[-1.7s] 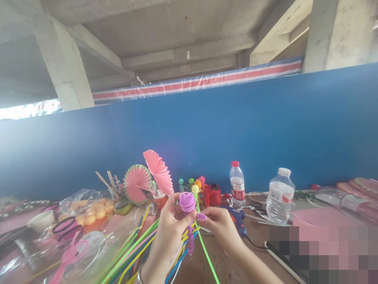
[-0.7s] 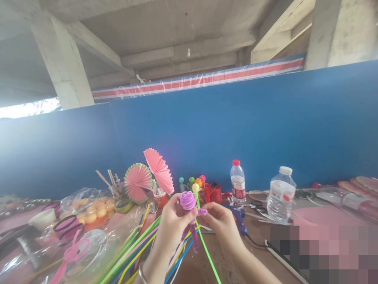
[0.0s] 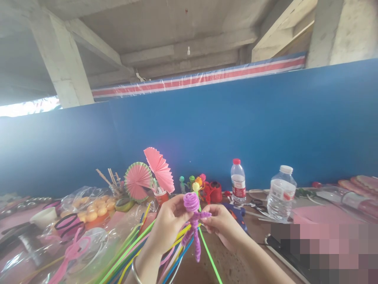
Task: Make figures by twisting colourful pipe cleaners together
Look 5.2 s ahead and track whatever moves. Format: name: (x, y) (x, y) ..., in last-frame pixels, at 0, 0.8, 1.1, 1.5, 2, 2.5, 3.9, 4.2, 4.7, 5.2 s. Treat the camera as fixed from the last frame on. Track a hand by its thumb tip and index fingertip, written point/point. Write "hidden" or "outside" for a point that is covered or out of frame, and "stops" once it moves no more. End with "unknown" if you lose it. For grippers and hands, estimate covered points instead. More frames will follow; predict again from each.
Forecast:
purple pipe cleaner figure: (194, 219) (195, 220) (196, 222) (197, 220) (198, 218) (198, 218) (199, 213) (200, 210) (199, 215) (199, 215)
left hand: (195, 210)/(197, 196) (196, 209)/(196, 198) (198, 212)/(197, 199) (198, 216)/(198, 196) (195, 207)/(198, 196) (195, 205)/(197, 199) (201, 207)/(204, 202) (204, 206)/(206, 204) (200, 207)/(202, 198) (203, 207)/(203, 201)
right hand: (200, 217)/(203, 219) (205, 217)/(197, 212) (204, 217)/(195, 214) (206, 215)/(196, 210) (206, 216)/(199, 212) (202, 211)/(199, 211) (204, 208)/(205, 208) (206, 206)/(206, 209) (205, 208)/(205, 207) (209, 211)/(201, 210)

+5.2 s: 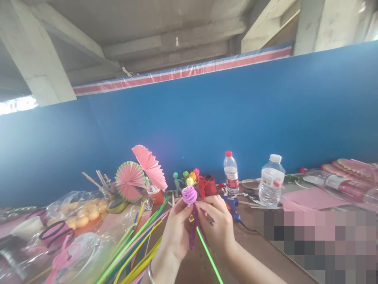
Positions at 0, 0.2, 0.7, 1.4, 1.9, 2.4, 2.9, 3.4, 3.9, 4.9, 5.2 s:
purple pipe cleaner figure: (191, 211) (190, 211) (186, 197) (188, 199) (192, 201) (188, 201) (193, 205) (168, 200) (171, 198) stops
pile of multicoloured pipe cleaners: (139, 245) (139, 245) (139, 245) (139, 245) (139, 245) (139, 245) (139, 245) (139, 245) (139, 245) outside outside
left hand: (194, 203)/(194, 198) (194, 203)/(193, 200) (187, 199)/(187, 191) (185, 199)/(186, 197) (185, 198)/(187, 198) (179, 196)/(180, 195) (144, 193)/(147, 194) (38, 220)/(45, 218) (29, 226)/(38, 222) (151, 236)/(156, 233) (159, 238)/(165, 227)
right hand: (201, 207)/(193, 206) (201, 211)/(191, 207) (193, 214)/(190, 194) (195, 204)/(191, 197) (201, 197)/(196, 198) (195, 206)/(194, 208) (200, 211)/(199, 206) (174, 192)/(175, 190) (178, 204)/(177, 202) (222, 235)/(218, 228) (224, 230)/(220, 226)

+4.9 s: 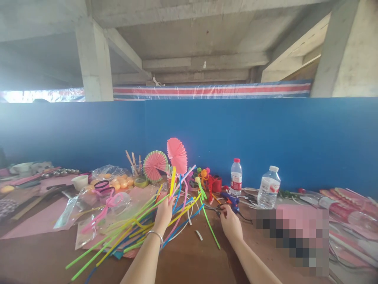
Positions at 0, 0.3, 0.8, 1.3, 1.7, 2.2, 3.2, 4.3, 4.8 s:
left hand: (174, 198)/(175, 200) (179, 201)/(182, 198) (187, 212)/(187, 211) (183, 211)/(181, 216) (180, 208)/(179, 213) (179, 208)/(181, 211) (169, 193)/(170, 191) (147, 200)/(145, 206) (159, 207)/(159, 207)

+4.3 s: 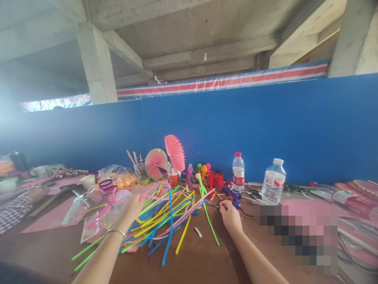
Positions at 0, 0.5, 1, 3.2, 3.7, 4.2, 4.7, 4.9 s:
bunch of blue pipe cleaners: hidden hidden hidden (164, 195) (164, 195) (155, 189) (160, 192) (159, 197)
left hand: (145, 197)/(144, 203) (158, 204)/(159, 204) (162, 200)/(160, 203) (153, 201)/(156, 199) (155, 201)/(153, 202) (156, 193)/(155, 193) (156, 195)/(154, 197) (155, 203)/(156, 204)

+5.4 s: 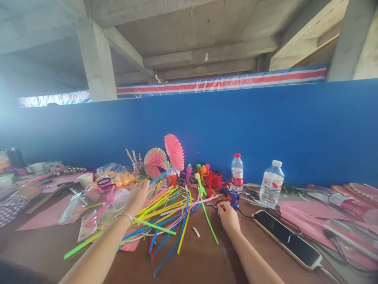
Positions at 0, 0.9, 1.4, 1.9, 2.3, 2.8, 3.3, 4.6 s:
pile of multicoloured pipe cleaners: (152, 213) (148, 216) (143, 216) (142, 216) (142, 216) (144, 218) (144, 217) (139, 219)
bunch of blue pipe cleaners: (151, 183) (178, 199) (178, 212) (170, 200) (167, 210) (166, 192) (181, 196) hidden
left hand: (147, 191)/(150, 186) (178, 206)/(178, 205) (174, 217)/(175, 216) (169, 204)/(171, 201) (164, 216)/(163, 216) (167, 195)/(170, 188) (181, 199)/(185, 199) unknown
right hand: (221, 208)/(218, 209) (221, 208)/(218, 208) (221, 208)/(218, 209) (221, 208)/(218, 209) (221, 208)/(218, 208) (221, 208)/(218, 209) (211, 213)/(215, 197) (179, 208)/(173, 206)

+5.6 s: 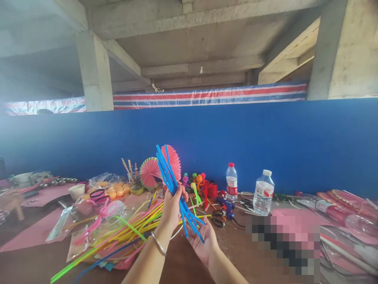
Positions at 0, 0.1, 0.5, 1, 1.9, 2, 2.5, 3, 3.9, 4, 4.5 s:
bunch of blue pipe cleaners: (177, 193) (180, 194) (183, 194) (195, 200) (205, 219) (206, 221) (207, 220) (209, 220) (207, 222) stops
left hand: (183, 186)/(182, 185) (187, 189)/(186, 187) (192, 195)/(192, 194) (200, 206)/(203, 211) (204, 221)/(205, 222) (202, 220)/(204, 223) (202, 222)/(203, 225) (204, 225)/(204, 227) (195, 213)/(196, 218) (196, 213)/(197, 219) (198, 216)/(199, 220)

